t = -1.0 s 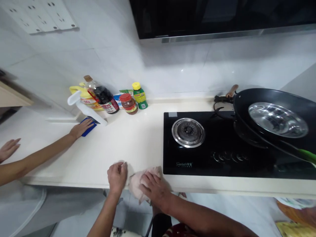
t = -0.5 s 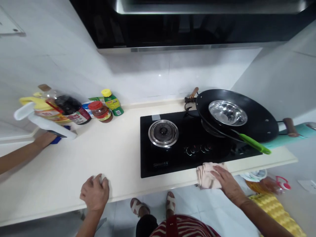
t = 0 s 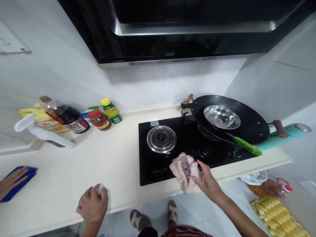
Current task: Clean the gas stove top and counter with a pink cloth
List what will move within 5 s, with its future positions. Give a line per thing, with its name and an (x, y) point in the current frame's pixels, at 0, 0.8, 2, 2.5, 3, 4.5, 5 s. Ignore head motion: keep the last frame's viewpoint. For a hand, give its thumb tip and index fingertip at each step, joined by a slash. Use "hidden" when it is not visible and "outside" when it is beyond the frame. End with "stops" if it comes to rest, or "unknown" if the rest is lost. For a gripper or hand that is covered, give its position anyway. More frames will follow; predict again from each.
pink cloth: (186, 172) (178, 144) (148, 128) (171, 125) (175, 151) (162, 124) (176, 134)
right hand: (195, 176)/(198, 160) (174, 142)/(177, 136) (143, 129)/(144, 123) (170, 127)/(168, 123) (169, 153)/(170, 149) (162, 123)/(162, 121) (177, 136)/(179, 133)

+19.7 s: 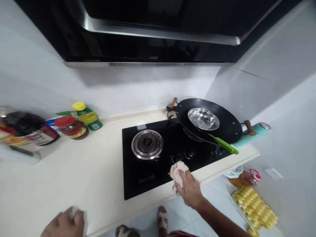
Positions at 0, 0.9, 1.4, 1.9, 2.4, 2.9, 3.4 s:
pink cloth: (179, 174) (149, 170) (130, 196) (146, 180) (152, 172) (148, 179) outside
left hand: (77, 211)/(70, 209) (73, 217)/(71, 213) (72, 218)/(70, 214) (78, 214)/(75, 209) (167, 175)/(162, 163) (159, 182)/(154, 169) outside
right hand: (178, 183)/(178, 171) (142, 173)/(141, 163) (130, 183)/(125, 180) (169, 173)/(164, 172) (176, 179)/(172, 171) (180, 177)/(177, 173) (180, 178)/(178, 173)

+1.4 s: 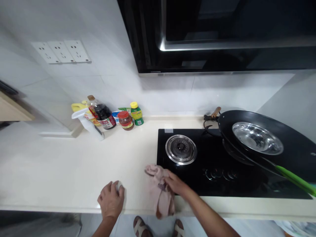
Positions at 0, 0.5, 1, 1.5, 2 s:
pink cloth: (160, 190) (176, 181) (183, 176) (178, 180) (94, 196)
left hand: (119, 186)/(117, 183) (123, 185)/(120, 180) (199, 184)/(195, 171) (191, 189)/(185, 173) (103, 195)/(97, 191)
right hand: (163, 178)/(159, 173) (201, 184)/(196, 181) (208, 194)/(205, 184) (213, 194)/(210, 187) (214, 194)/(211, 188)

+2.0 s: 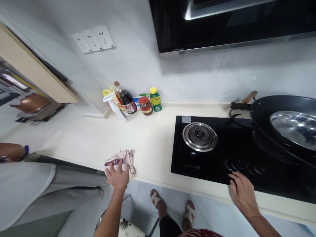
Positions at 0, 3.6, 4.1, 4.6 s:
pink cloth: (120, 163) (221, 133) (187, 118) (170, 146)
right hand: (230, 182)/(228, 176) (216, 128)/(220, 126) (181, 116)/(185, 113) (177, 149)/(174, 144)

